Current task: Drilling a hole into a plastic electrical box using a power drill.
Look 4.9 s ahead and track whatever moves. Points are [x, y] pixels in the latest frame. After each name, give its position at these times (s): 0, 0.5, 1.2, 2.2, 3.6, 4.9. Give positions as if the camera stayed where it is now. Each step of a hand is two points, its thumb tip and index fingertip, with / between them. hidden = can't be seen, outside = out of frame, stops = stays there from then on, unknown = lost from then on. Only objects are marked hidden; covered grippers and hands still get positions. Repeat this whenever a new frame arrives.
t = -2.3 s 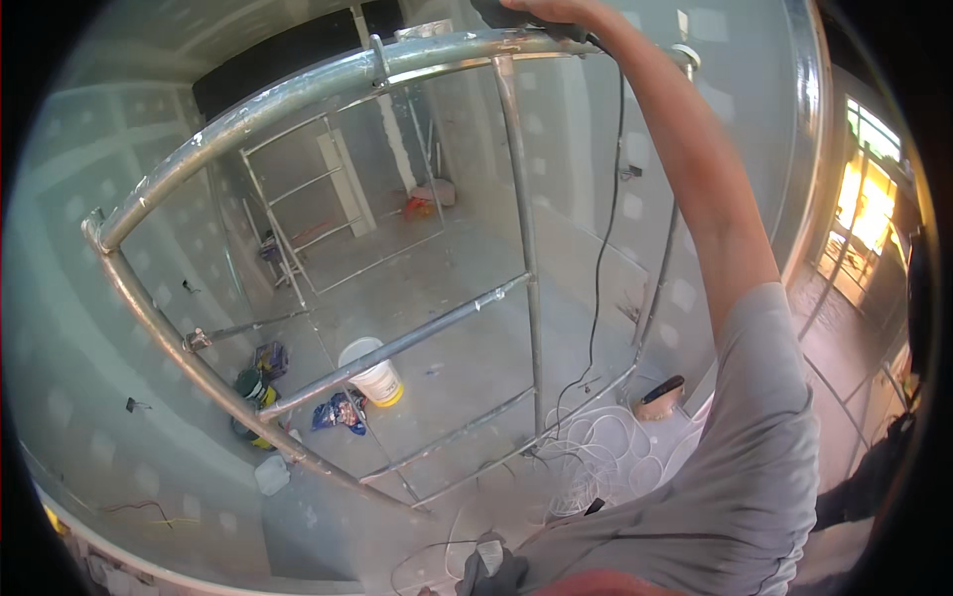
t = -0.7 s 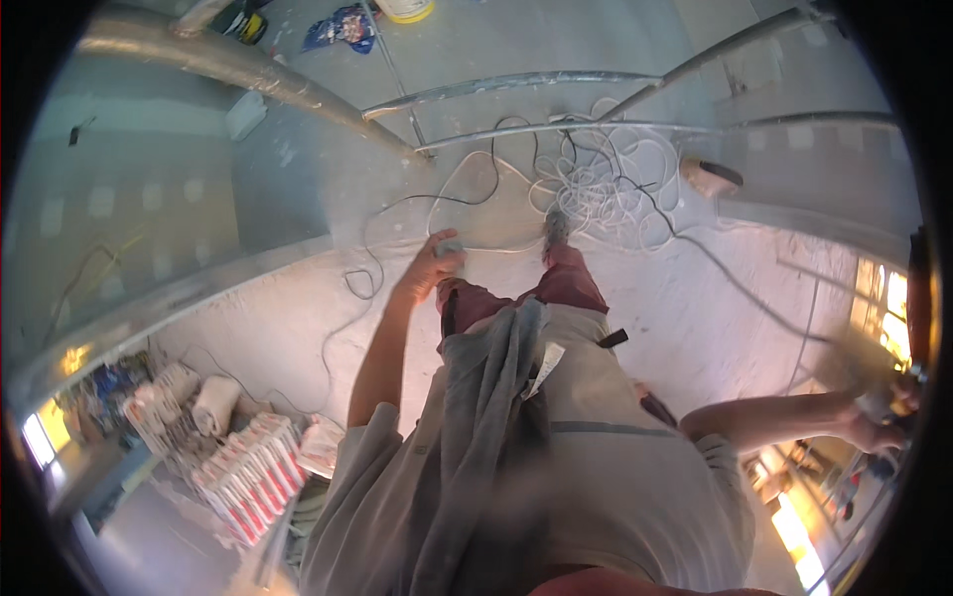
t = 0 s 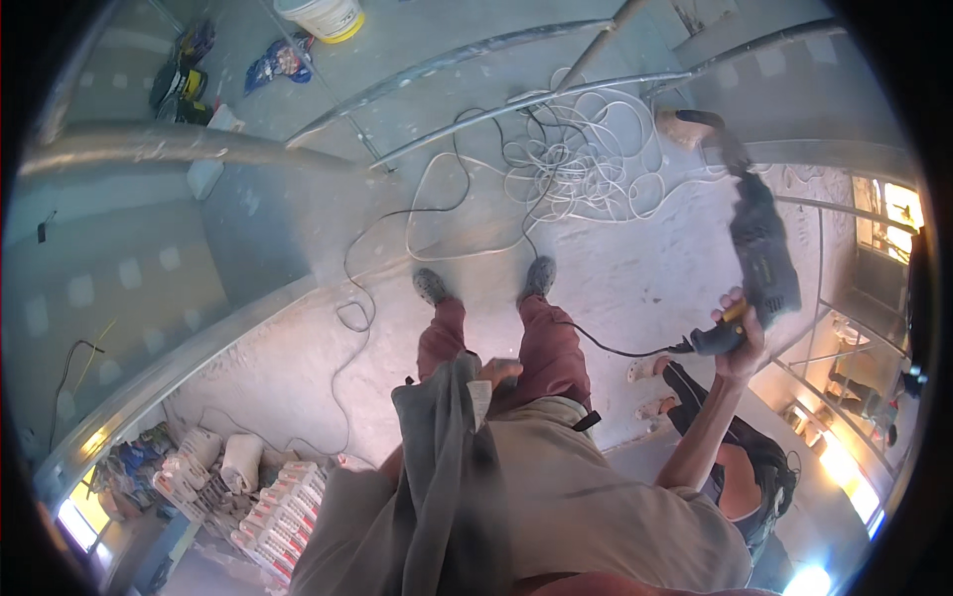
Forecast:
dark gray corded power drill: [762, 250] [575, 195] [527, 204] [518, 204] [513, 197] [509, 198]
small gray plastic electrical box: [468, 250] [484, 245] [486, 203] stops
left hand: [519, 373]/[509, 362] [492, 262]/[482, 231] [487, 220]/[490, 191] stops
right hand: [751, 309]/[741, 282] [588, 218]/[590, 207] [536, 219]/[540, 206] [526, 219]/[530, 206] [520, 213]/[527, 198] [516, 213]/[521, 191]

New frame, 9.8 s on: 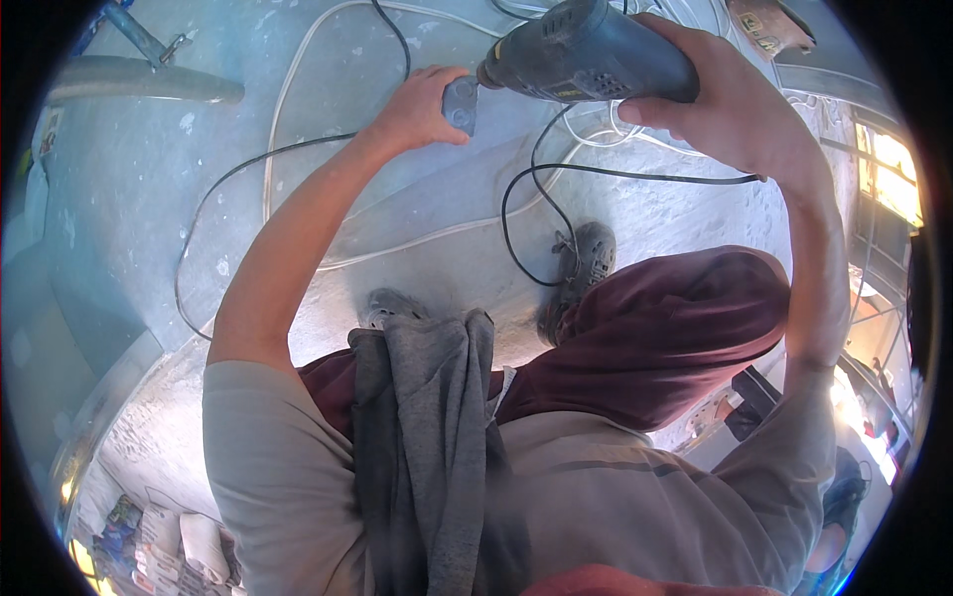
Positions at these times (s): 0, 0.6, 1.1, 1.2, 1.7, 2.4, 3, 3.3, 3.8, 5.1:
dark gray corded power drill: [579, 55] [581, 67] [581, 70] [581, 70] [584, 77] [589, 80] [590, 79] [589, 71] [573, 63] [557, 57]
right hand: [625, 113]/[626, 37] [635, 123]/[636, 35] [634, 125]/[628, 37] [635, 126]/[629, 39] [639, 132]/[632, 61] [639, 139]/[637, 49] [640, 137]/[639, 51] [643, 127]/[644, 47] [615, 119]/[624, 42] [601, 119]/[605, 28]

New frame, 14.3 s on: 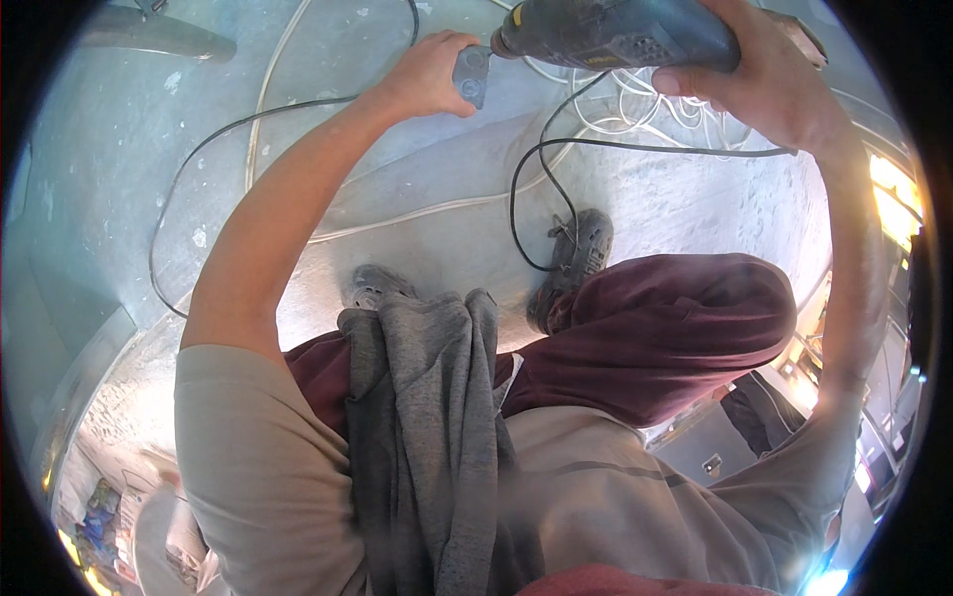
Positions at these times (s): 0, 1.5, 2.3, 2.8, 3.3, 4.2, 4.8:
right hand: [651, 97]/[660, 14] [651, 94]/[659, 8] [674, 85]/outside [666, 80]/[660, 12] [663, 94]/outside stops

